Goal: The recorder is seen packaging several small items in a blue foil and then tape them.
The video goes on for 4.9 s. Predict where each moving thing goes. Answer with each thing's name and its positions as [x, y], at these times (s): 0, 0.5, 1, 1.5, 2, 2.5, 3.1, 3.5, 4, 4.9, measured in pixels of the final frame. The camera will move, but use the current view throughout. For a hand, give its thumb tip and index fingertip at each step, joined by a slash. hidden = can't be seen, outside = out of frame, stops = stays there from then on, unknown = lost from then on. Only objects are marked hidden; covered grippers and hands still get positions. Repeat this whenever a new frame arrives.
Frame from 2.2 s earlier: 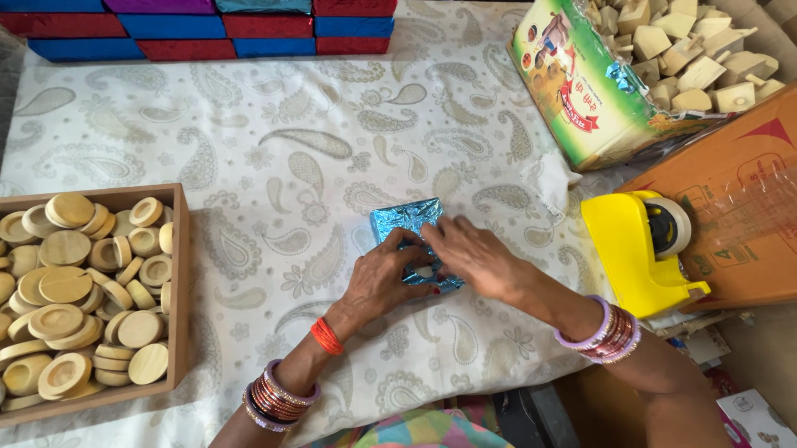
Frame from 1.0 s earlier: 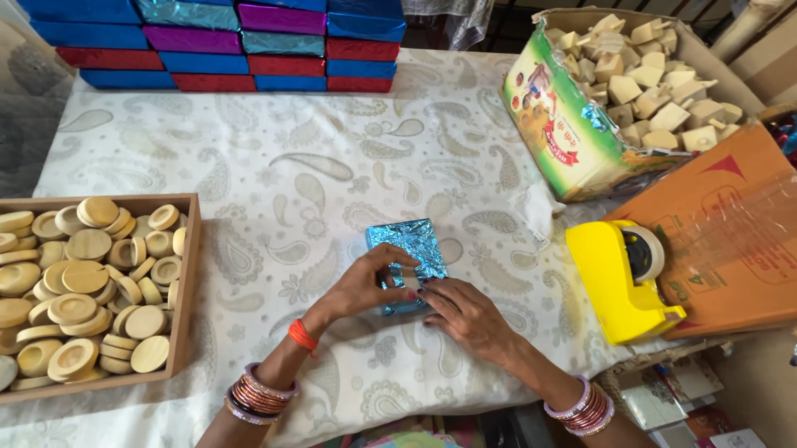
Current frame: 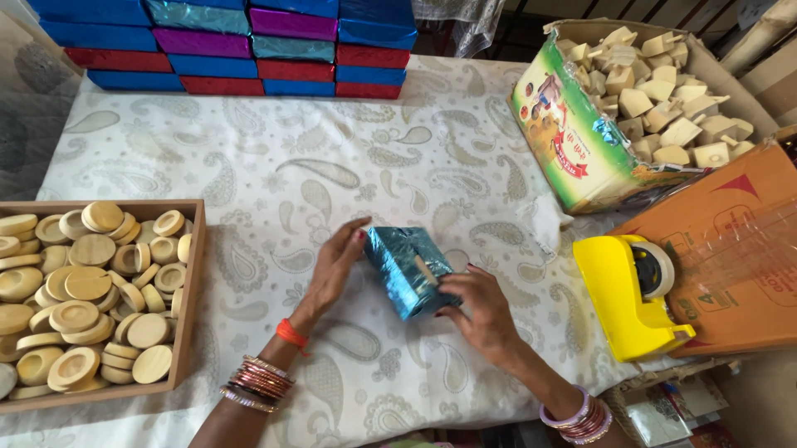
light blue foil-wrapped box: [410, 270] [411, 262] [410, 256] [410, 243] [442, 10] outside outside outside stops
left hand: [359, 234]/[369, 221] [375, 256]/[365, 238] [375, 257]/[363, 234] [369, 241]/[350, 218] [360, 246]/[365, 238] [363, 254]/[367, 250] [362, 249]/[367, 244] [353, 237]/[359, 229] [361, 252]/[362, 246] outside/[386, 406]
right hand: [438, 311]/[444, 286] [458, 263]/[449, 266] [470, 248]/[451, 265] [454, 254]/[463, 220] [471, 30]/[494, 25] outside/[436, 3] [419, 1]/[419, 10] [412, 33]/[424, 18] [401, 272]/[392, 233] [427, 289]/[415, 259]

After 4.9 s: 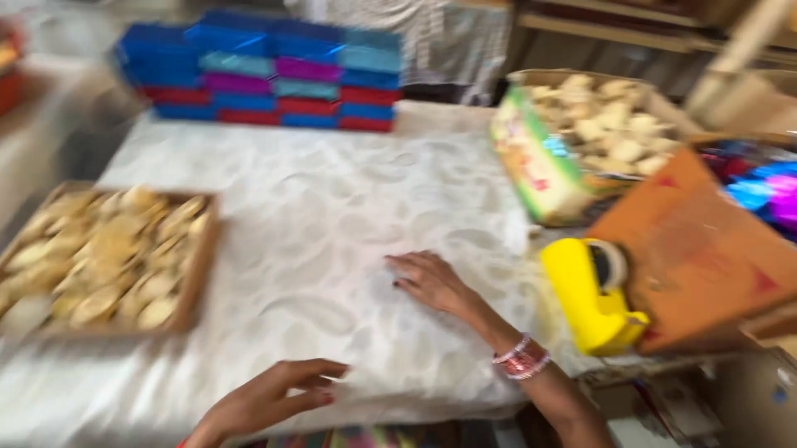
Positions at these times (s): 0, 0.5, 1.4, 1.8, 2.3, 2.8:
wooden spinning top: hidden hidden [593, 124] [562, 79] [353, 269] [344, 309]
left hand: [331, 399]/[348, 369] [358, 269]/[367, 258] [376, 259]/[384, 256] [379, 235]/[387, 235] [334, 211]/[335, 209] [351, 214]/[354, 218]
right hand: [397, 283]/[388, 257] [598, 105]/[599, 87] [598, 147]/[599, 123] [558, 114]/[573, 78] [392, 265]/[393, 251] [385, 278]/[380, 246]

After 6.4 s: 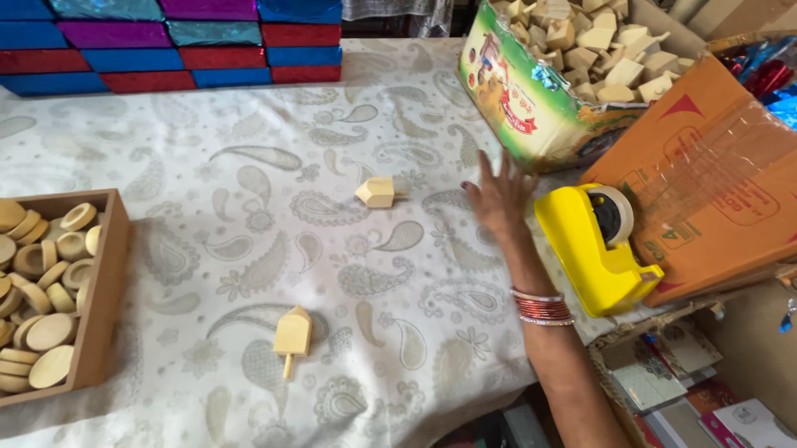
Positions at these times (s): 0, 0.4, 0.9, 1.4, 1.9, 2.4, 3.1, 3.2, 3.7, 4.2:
wooden spinning top: [379, 193] [379, 193] [359, 195] [379, 173] [382, 185] stops
wooden spinning top: [293, 335] [293, 335] [299, 329] [366, 192] [345, 214] [353, 208] stops
small white cloth: hidden hidden [340, 173] hidden hidden hidden [398, 235] [394, 234] [397, 250] [393, 247]
left hand: outside [413, 331]/[397, 333] [325, 356]/[308, 315] [384, 217]/[350, 194] [395, 261]/[379, 226] [372, 242]/[382, 228] [384, 228]/[388, 214] [389, 234]/[385, 212] [398, 244]/[366, 236] [390, 245]/[365, 231]
right hand: [465, 185]/[482, 152] [446, 201]/[437, 193] [366, 214]/[349, 180] [374, 181]/[378, 156] [372, 232]/[366, 219] [388, 238]/[380, 221] [389, 239]/[372, 215] [386, 242]/[372, 214] [390, 253]/[380, 228] [392, 256]/[385, 233]

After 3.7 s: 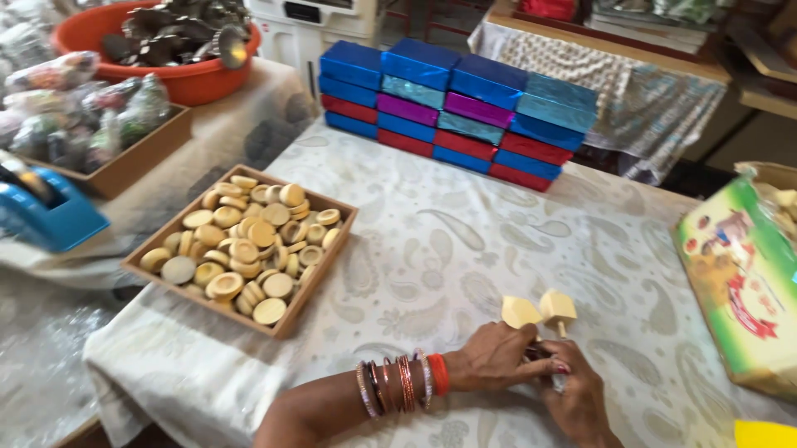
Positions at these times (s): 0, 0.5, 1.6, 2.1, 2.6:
left hand: [558, 373]/[523, 346] [552, 370]/[529, 341] [528, 339]/[523, 334] [541, 414]/[541, 403] outside
right hand: [539, 376]/[543, 347] [536, 379]/[540, 353] [539, 354]/[541, 345] [560, 403]/[572, 402] outside

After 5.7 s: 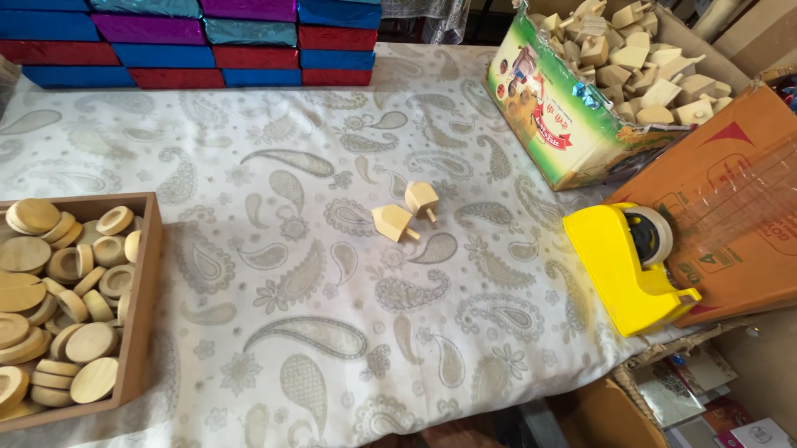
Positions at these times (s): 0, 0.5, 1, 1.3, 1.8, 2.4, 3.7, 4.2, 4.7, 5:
small white cloth: hidden hidden [473, 408] [462, 324] [470, 320] [461, 382] hidden [485, 349] [464, 336] [454, 324]

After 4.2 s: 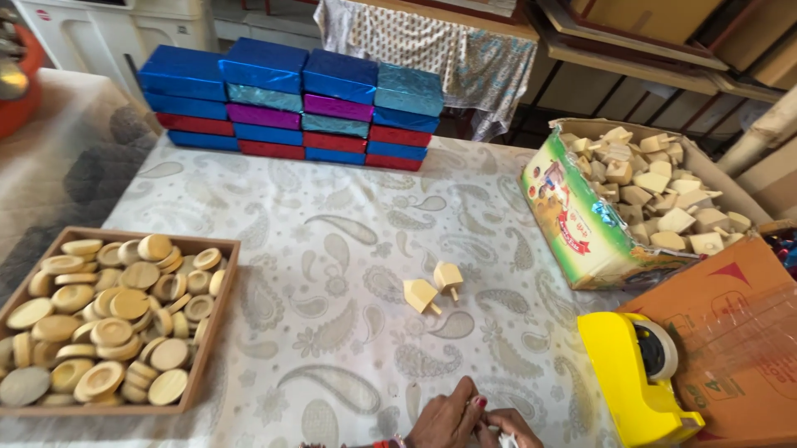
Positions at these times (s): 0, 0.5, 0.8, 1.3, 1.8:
small white cloth: [507, 439] [489, 421] [481, 408] [468, 393] [456, 386]
left hand: [478, 400]/[473, 402] [466, 370]/[465, 369] [453, 383]/[459, 362] [450, 344]/[447, 354] [446, 345]/[435, 345]
right hand: [478, 429]/[479, 422] [468, 411]/[467, 401] [463, 396]/[462, 384] [454, 384]/[452, 365] [449, 386]/[441, 362]

